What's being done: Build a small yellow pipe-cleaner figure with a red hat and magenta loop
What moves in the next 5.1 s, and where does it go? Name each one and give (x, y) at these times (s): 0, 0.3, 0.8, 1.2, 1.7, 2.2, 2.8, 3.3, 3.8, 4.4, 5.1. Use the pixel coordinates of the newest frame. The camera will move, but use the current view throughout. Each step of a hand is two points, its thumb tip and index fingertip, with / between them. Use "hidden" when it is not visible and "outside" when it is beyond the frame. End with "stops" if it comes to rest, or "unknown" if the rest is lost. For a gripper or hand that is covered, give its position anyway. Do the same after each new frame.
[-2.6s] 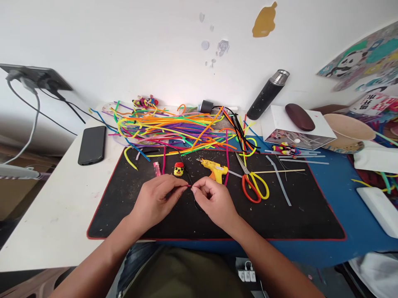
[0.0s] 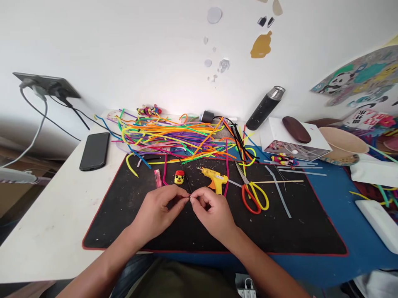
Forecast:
tiny thin black pipe-cleaner piece: (190, 197) (189, 196) (190, 196) (189, 195) (188, 197) (188, 197) (188, 198) (188, 199) (190, 202) (185, 207) (184, 206)
left hand: (186, 197)/(188, 198) (184, 197)/(187, 200) (186, 194)/(188, 198) (184, 197)/(186, 197) (184, 197)/(186, 199) (184, 197)/(186, 199) (184, 198)/(186, 200) (184, 199)/(186, 200) (178, 153)/(180, 155) (183, 152)/(182, 156) (178, 154)/(176, 155)
right hand: (193, 199)/(191, 203) (192, 200)/(190, 204) (193, 197)/(193, 203) (194, 197)/(194, 203) (192, 200)/(192, 206) (191, 200)/(190, 204) (190, 200)/(190, 205) (190, 200)/(190, 204) (193, 203)/(191, 207) (187, 208)/(184, 212) (187, 208)/(184, 211)

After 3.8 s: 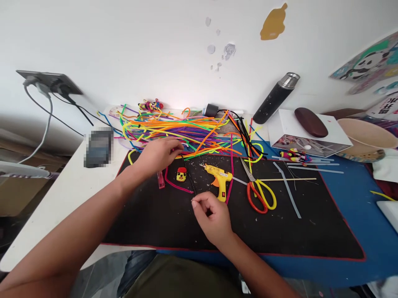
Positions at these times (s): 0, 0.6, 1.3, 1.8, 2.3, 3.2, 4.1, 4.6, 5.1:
tiny thin black pipe-cleaner piece: (192, 200) (187, 205) (187, 205) (188, 202) (189, 200) (186, 187) (185, 179) stops
left hand: (180, 149)/(182, 151) (186, 148)/(184, 152) (179, 150)/(177, 152) (174, 175)/(173, 173) (174, 191)/(176, 185) (169, 180)/(174, 178) (173, 178)/(179, 178) stops
right hand: (195, 201)/(193, 206) (190, 207)/(186, 210) (189, 206)/(186, 210) (191, 203)/(189, 208) (193, 201)/(191, 206) (189, 188)/(189, 193) (188, 180)/(187, 185) stops

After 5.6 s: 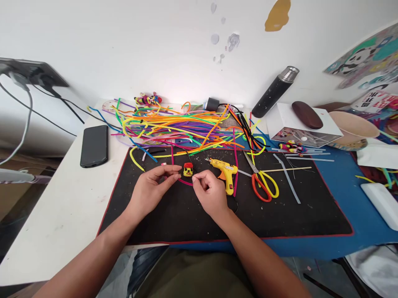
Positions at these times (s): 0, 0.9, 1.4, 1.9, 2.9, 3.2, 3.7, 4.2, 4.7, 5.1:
tiny thin black pipe-cleaner piece: (192, 176) (184, 197) (184, 197) (183, 196) (184, 196) (183, 197) (185, 196) (187, 196) (188, 192) (185, 186)
left hand: (180, 175)/(180, 168) (182, 187)/(181, 184) (181, 190)/(180, 189) (172, 194)/(174, 194) (175, 197)/(178, 192) (178, 199)/(183, 197) (180, 199)/(186, 196) (184, 199)/(185, 200) (181, 194)/(182, 198) (179, 188)/(181, 192)
right hand: (195, 178)/(194, 182) (189, 199)/(186, 201) (188, 198)/(186, 201) (186, 197)/(185, 200) (188, 196)/(186, 197) (187, 198)/(184, 198) (188, 198)/(185, 201) (192, 196)/(187, 198) (192, 195)/(188, 196) (189, 187)/(186, 190)

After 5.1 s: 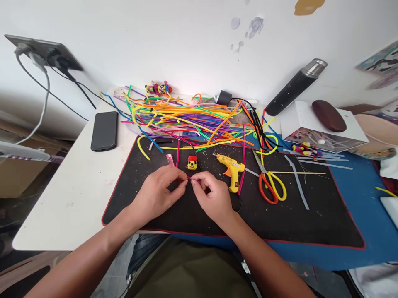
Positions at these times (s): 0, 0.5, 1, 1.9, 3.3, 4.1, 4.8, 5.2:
tiny thin black pipe-cleaner piece: (190, 179) (187, 165) (189, 165) (190, 167) (190, 168) (188, 171) (191, 167) (189, 170)
left hand: (184, 180)/(185, 184) (182, 166)/(183, 171) (184, 164)/(185, 169) (187, 166)/(187, 174) (190, 168)/(187, 171) (189, 172)/(185, 177) (190, 169)/(182, 172) (191, 172)/(184, 175)
right hand: (194, 180)/(190, 182) (192, 168)/(188, 170) (193, 166)/(191, 170) (194, 168)/(192, 173) (194, 170)/(191, 173) (193, 172)/(189, 175) (194, 168)/(192, 170) (192, 170)/(190, 172)

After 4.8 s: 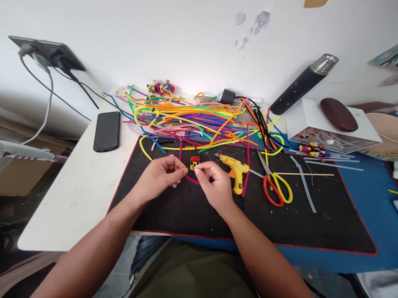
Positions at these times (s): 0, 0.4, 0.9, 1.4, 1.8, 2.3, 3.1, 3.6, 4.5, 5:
left hand: (193, 171)/(184, 174) (194, 174)/(186, 177) (193, 169)/(188, 174) (193, 176)/(187, 179) (184, 183)/(181, 188) (183, 182)/(179, 185) (180, 182)/(177, 187) (179, 183)/(178, 187) (182, 183)/(178, 186) (181, 181)/(181, 184)

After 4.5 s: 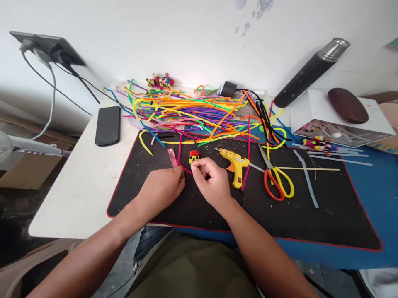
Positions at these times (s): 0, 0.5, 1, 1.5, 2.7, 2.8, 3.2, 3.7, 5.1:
left hand: (182, 176)/(178, 179) (180, 174)/(180, 177) (181, 169)/(181, 170) (184, 171)/(185, 171) (190, 170)/(191, 170) (190, 170)/(191, 170) (189, 169)/(190, 171) (186, 172)/(188, 176) (187, 167)/(185, 170)

